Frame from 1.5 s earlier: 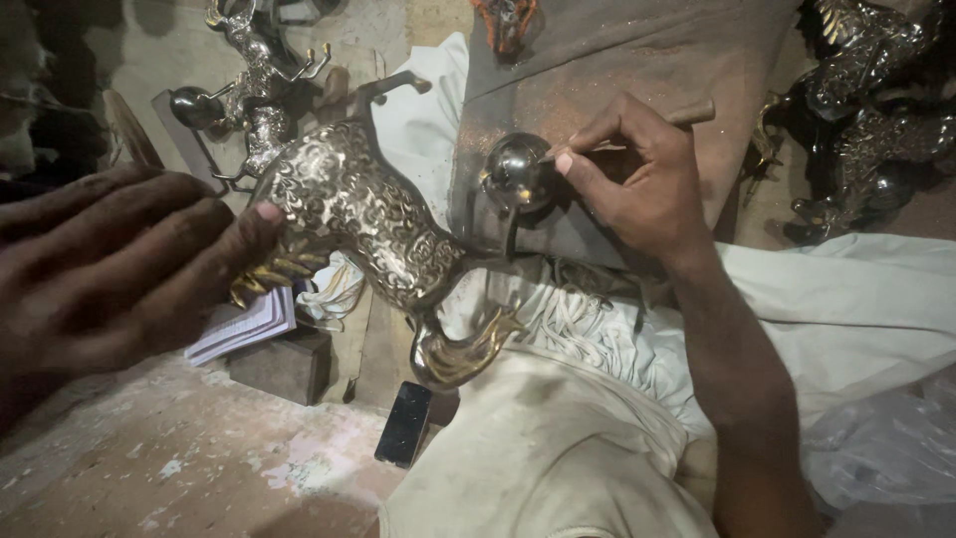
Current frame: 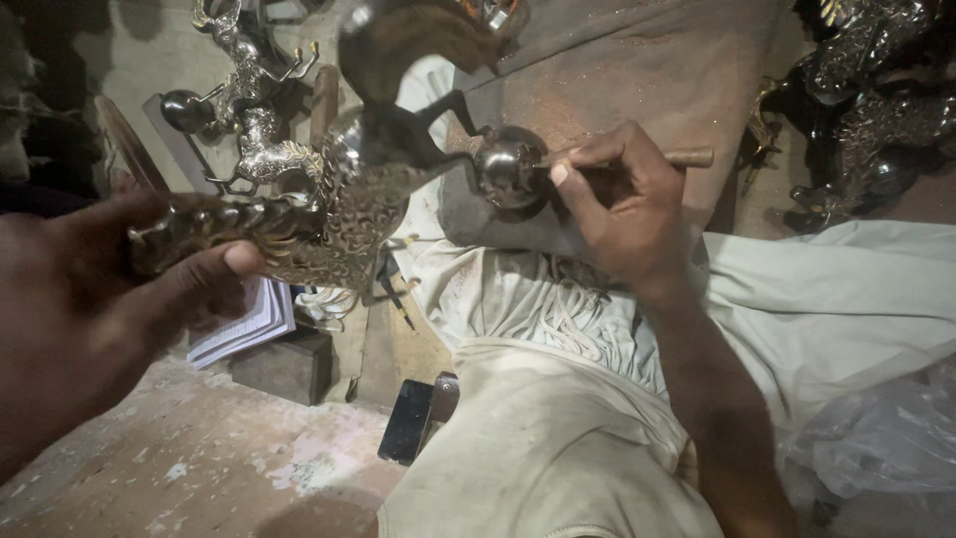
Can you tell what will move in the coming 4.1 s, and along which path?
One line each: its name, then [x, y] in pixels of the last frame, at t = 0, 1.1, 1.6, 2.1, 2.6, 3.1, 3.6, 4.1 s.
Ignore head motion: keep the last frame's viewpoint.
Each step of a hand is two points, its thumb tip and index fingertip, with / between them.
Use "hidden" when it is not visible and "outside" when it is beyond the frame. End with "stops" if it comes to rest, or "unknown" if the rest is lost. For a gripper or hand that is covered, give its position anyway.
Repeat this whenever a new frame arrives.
ornate metal horse figurine on a ball: [363, 202] [386, 242] [407, 248] [386, 251] [377, 240] [379, 240] [375, 218] [355, 211]
thin metal engraving tool: [624, 158] [625, 112] [639, 107] [631, 117] [630, 131] [631, 146] [629, 160] [627, 177]
left hand: [232, 262]/[219, 237] [244, 346]/[294, 312] [271, 315]/[320, 300] [259, 329]/[289, 289] [248, 334]/[261, 278] [216, 359]/[237, 269] [250, 329]/[235, 286] [247, 285]/[232, 245]
right hand: [562, 171]/[578, 162] [559, 145]/[579, 132] [571, 142]/[589, 129] [564, 150]/[584, 139] [563, 155]/[583, 148] [563, 162]/[584, 155] [567, 169]/[580, 162] [565, 180]/[582, 173]

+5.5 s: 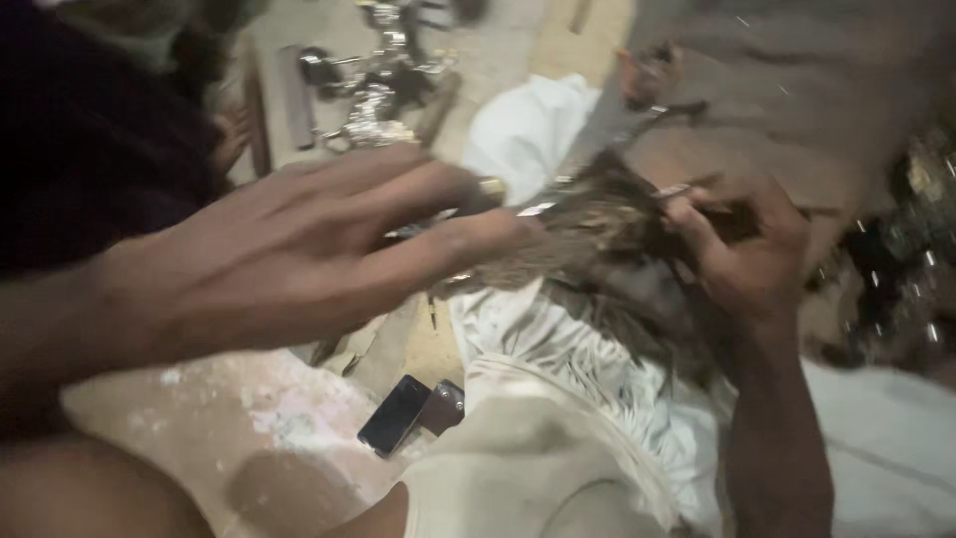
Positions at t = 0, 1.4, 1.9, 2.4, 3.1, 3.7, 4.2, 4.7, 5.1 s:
ornate metal horse figurine on a ball: [575, 224] [507, 225] [516, 203] [503, 181] [484, 179] [473, 194] [474, 214] [503, 197] [548, 204]
thin metal engraving tool: [739, 203] [731, 184] [727, 198] [725, 213] [706, 240] [700, 252] [713, 245] [702, 239] [721, 204]
left hand: [431, 267]/[524, 228] [383, 223]/[436, 224] [377, 198]/[395, 141] [380, 200]/[387, 90] [371, 205]/[342, 105] [365, 206]/[326, 167] [368, 233]/[330, 209] [380, 220]/[321, 141] [388, 307]/[387, 297]
right hand: [674, 209]/[698, 201] [656, 206]/[676, 197] [658, 208]/[679, 205] [655, 211]/[676, 208] [646, 224]/[664, 226] [640, 230]/[660, 231] [648, 231]/[668, 227] [646, 222]/[669, 228] [653, 204]/[679, 203]

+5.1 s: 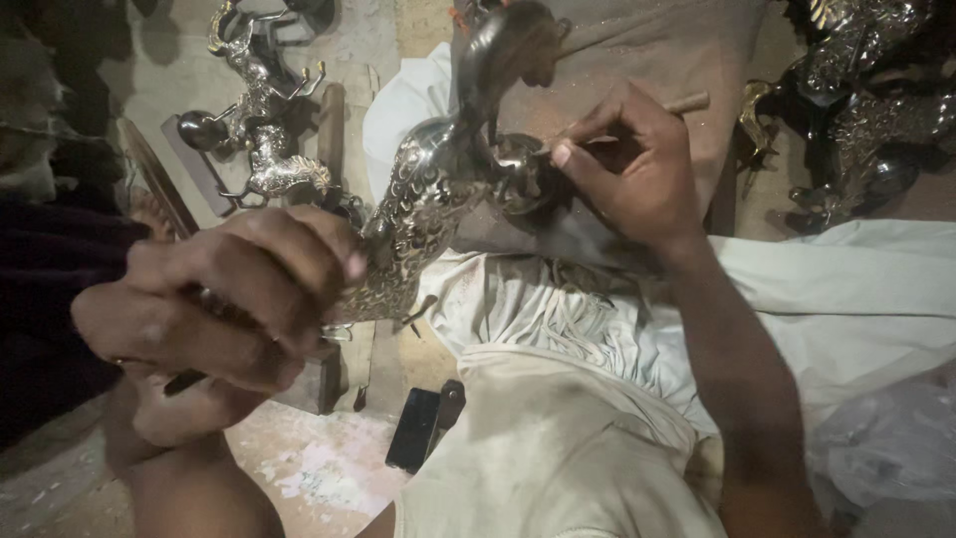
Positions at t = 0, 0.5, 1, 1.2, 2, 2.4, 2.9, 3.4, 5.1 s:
ornate metal horse figurine on a ball: [411, 217] [401, 216] [392, 218] [388, 212] [406, 215] [397, 220] [405, 226] [413, 213] hidden
thin metal engraving tool: [624, 127] [630, 120] [631, 155] [629, 165] [634, 128] [632, 164] [625, 184] [626, 193] hidden
left hand: [276, 390]/[275, 379] [285, 360]/[265, 353] [265, 324]/[236, 327] [243, 330]/[231, 328] [367, 365]/[241, 291] [367, 325]/[230, 270] [318, 276]/[222, 231] [353, 232]/[155, 225] [375, 148]/[316, 98]
right hand: [560, 152]/[585, 141] [561, 150]/[584, 141] [563, 166]/[583, 159] [566, 171]/[584, 166] [567, 145]/[588, 135] [568, 169]/[590, 163] [569, 180]/[587, 176] [567, 188]/[586, 185] unknown

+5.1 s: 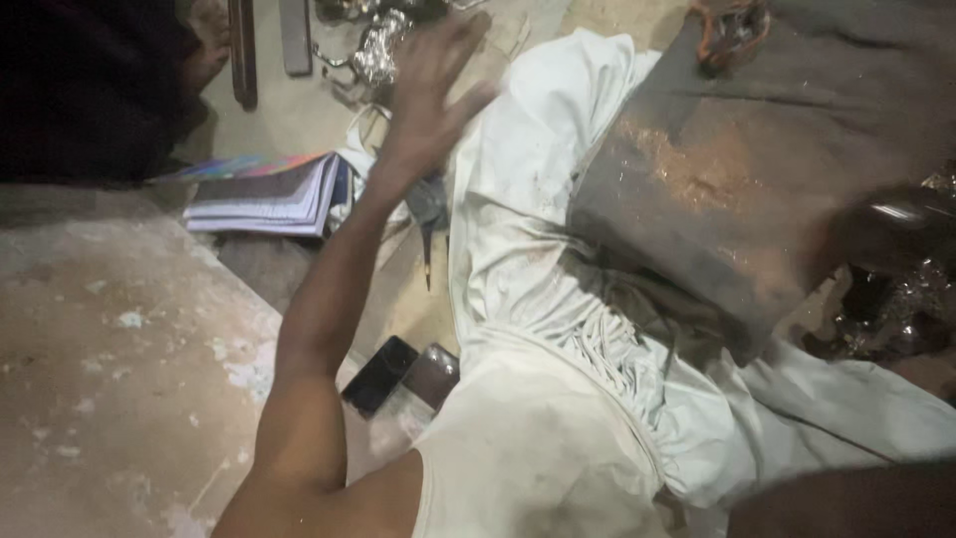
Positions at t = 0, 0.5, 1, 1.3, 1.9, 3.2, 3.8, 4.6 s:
ornate metal horse figurine on a ball: hidden hidden [938, 258] outside outside hidden hidden hidden
thin metal engraving tool: hidden hidden hidden hidden hidden [814, 277] [759, 277] [767, 185]
ornate metal horse figurine on a ball: [406, 9] outside outside outside outside [692, 155] [596, 166] [488, 107]
left hand: [508, 86]/[490, 7] [438, 47]/outside [449, 20]/outside outside [427, 3]/outside [549, 124]/[700, 183] [480, 122]/[586, 118] [365, 84]/[393, 80]

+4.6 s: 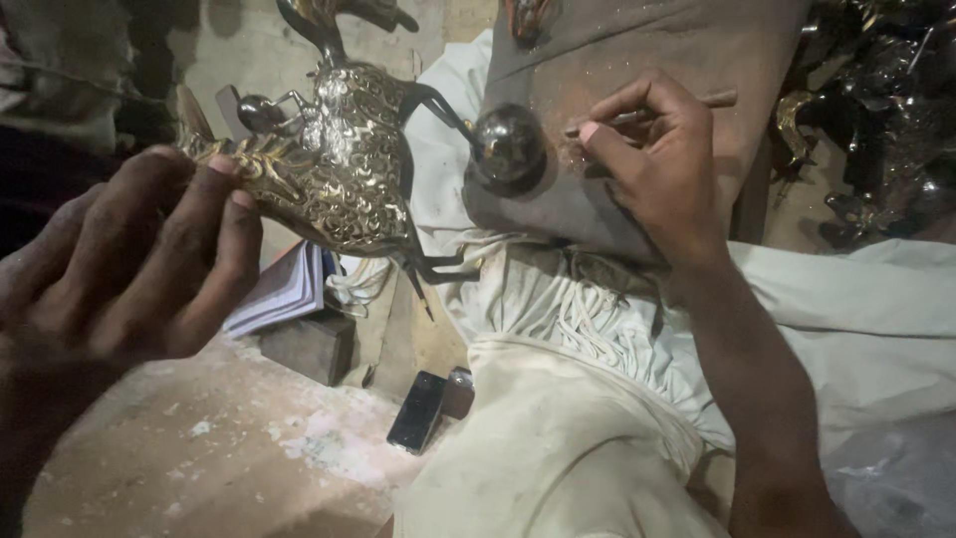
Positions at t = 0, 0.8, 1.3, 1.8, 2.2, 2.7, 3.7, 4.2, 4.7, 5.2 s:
thin metal engraving tool: [651, 115] [614, 113] [610, 115] [610, 120] [610, 126] [610, 133] [618, 130] [616, 129] stops
ornate metal horse figurine on a ball: [358, 161] [348, 184] [345, 179] [342, 179] [340, 177] [338, 151] [342, 131] [348, 151] [342, 151] [337, 152]
left hand: [211, 202]/[221, 193] [218, 268]/[227, 248] [237, 249]/[261, 223] [197, 245]/[212, 169] [193, 213]/[172, 152] [227, 191]/[189, 86] [233, 216]/[176, 100] [253, 216]/[232, 122] [251, 222]/[211, 128] [249, 234]/[197, 139]
right hand: [583, 120]/[594, 113] [549, 130]/[567, 123] [542, 124]/[559, 124] [544, 129]/[561, 129] [546, 131]/[562, 133] [547, 136]/[560, 136] [558, 137]/[572, 130] [554, 137]/[570, 132] [547, 135]/[562, 133] [546, 137]/[561, 135]

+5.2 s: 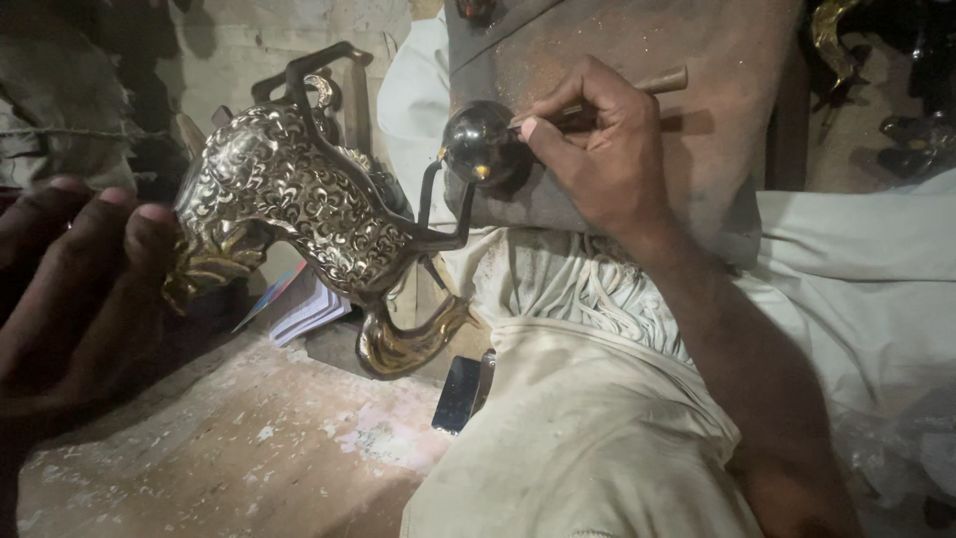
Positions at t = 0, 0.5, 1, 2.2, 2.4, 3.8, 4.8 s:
thin metal engraving tool: [599, 102] [600, 105] [601, 107] [602, 112] [602, 115] [599, 125] [598, 66]
ornate metal horse figurine on a ball: [302, 194] [308, 201] [314, 209] [321, 211] [321, 212] [312, 210] [347, 218]
left hand: [235, 293]/[152, 224] [192, 280]/[155, 242] [209, 307]/[177, 268] [213, 274]/[212, 264] [209, 268]/[212, 271] [197, 254]/[166, 209] [250, 376]/[250, 315]
right hand: [529, 119]/[545, 115] [530, 119]/[544, 117] [532, 120]/[546, 118] [534, 123]/[546, 123] [533, 129]/[545, 126] [530, 137]/[539, 134] [527, 104]/[547, 94]

